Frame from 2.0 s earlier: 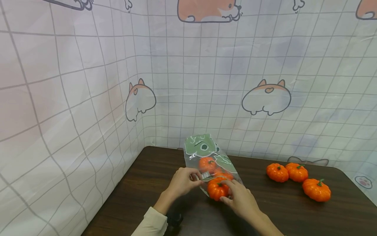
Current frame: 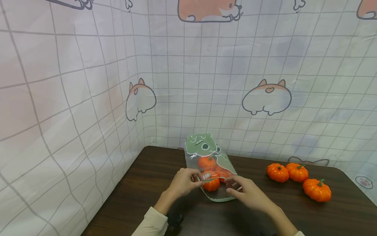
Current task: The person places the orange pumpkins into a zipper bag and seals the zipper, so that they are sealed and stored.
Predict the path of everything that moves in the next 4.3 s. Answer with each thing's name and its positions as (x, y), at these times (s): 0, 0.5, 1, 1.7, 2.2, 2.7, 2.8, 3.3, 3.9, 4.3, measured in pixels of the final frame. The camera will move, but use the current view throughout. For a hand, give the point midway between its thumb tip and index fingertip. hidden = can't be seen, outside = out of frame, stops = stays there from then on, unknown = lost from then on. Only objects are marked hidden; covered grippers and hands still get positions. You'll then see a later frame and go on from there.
right hand: (223, 184) (241, 171) (264, 163) (299, 162) (314, 167) (320, 174) (319, 176) (313, 181) stops

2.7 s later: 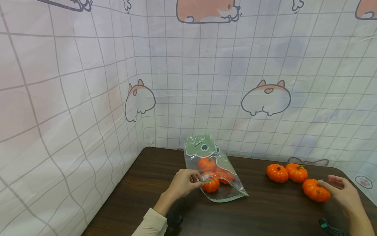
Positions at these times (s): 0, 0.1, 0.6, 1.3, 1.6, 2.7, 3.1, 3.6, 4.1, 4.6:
small orange pumpkin: (316, 191) (316, 191) (316, 190) (316, 190) (315, 190) (310, 177) (302, 173) (287, 168) (274, 168) (260, 171)
right hand: (319, 175) (319, 176) (313, 181) (312, 182) (312, 182) (306, 170) (298, 166) (285, 164) (272, 164) (260, 166)

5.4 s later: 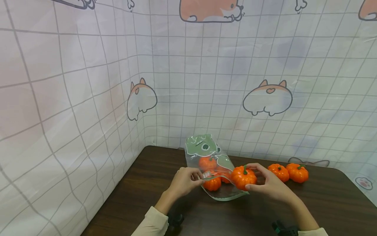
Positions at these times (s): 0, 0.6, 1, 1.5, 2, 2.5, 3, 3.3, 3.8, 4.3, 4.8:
small orange pumpkin: (244, 178) (235, 184) (229, 189) (224, 196) (223, 197) (221, 194) (219, 191) (218, 191) (217, 191) (214, 189) (212, 186)
right hand: (243, 173) (234, 178) (229, 183) (224, 190) (222, 190) (221, 188) (221, 187) (222, 189) (222, 192) (219, 191) (216, 191)

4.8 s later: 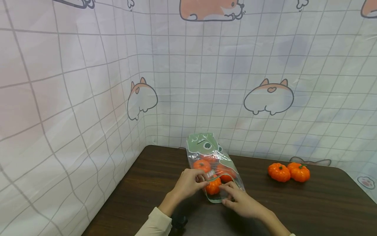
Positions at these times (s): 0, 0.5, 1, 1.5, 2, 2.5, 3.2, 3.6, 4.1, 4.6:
small orange pumpkin: (279, 172) (279, 172) (279, 172) (279, 172) (279, 172) (279, 172) (280, 172) (276, 171) (275, 175) (274, 180)
right hand: (217, 190) (217, 190) (231, 178) (257, 163) (272, 162) (277, 165) (276, 167) (271, 167) (269, 169) (267, 175)

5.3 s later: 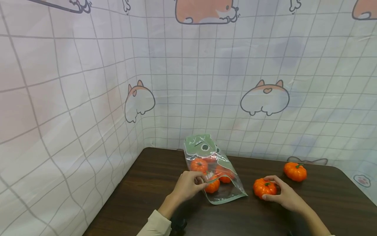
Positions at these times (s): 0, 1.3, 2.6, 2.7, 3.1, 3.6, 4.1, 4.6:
small orange pumpkin: (265, 189) (240, 192) (234, 194) (235, 193) (237, 193) (234, 190) (230, 189) (228, 187)
right hand: (259, 184) (239, 187) (232, 190) (233, 190) (235, 190) (236, 190) (235, 190) (231, 189)

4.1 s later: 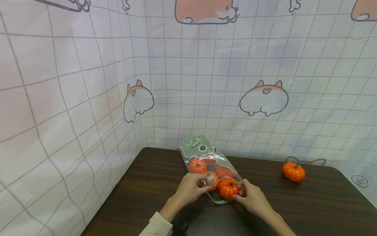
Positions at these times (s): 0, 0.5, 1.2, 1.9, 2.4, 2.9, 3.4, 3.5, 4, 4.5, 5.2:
small orange pumpkin: (229, 189) (226, 187) (226, 183) (226, 178) stops
right hand: (233, 190) (230, 189) (227, 191) (229, 190) (242, 178) (258, 171) (276, 166) (280, 166) (293, 170) (296, 171) (292, 168)

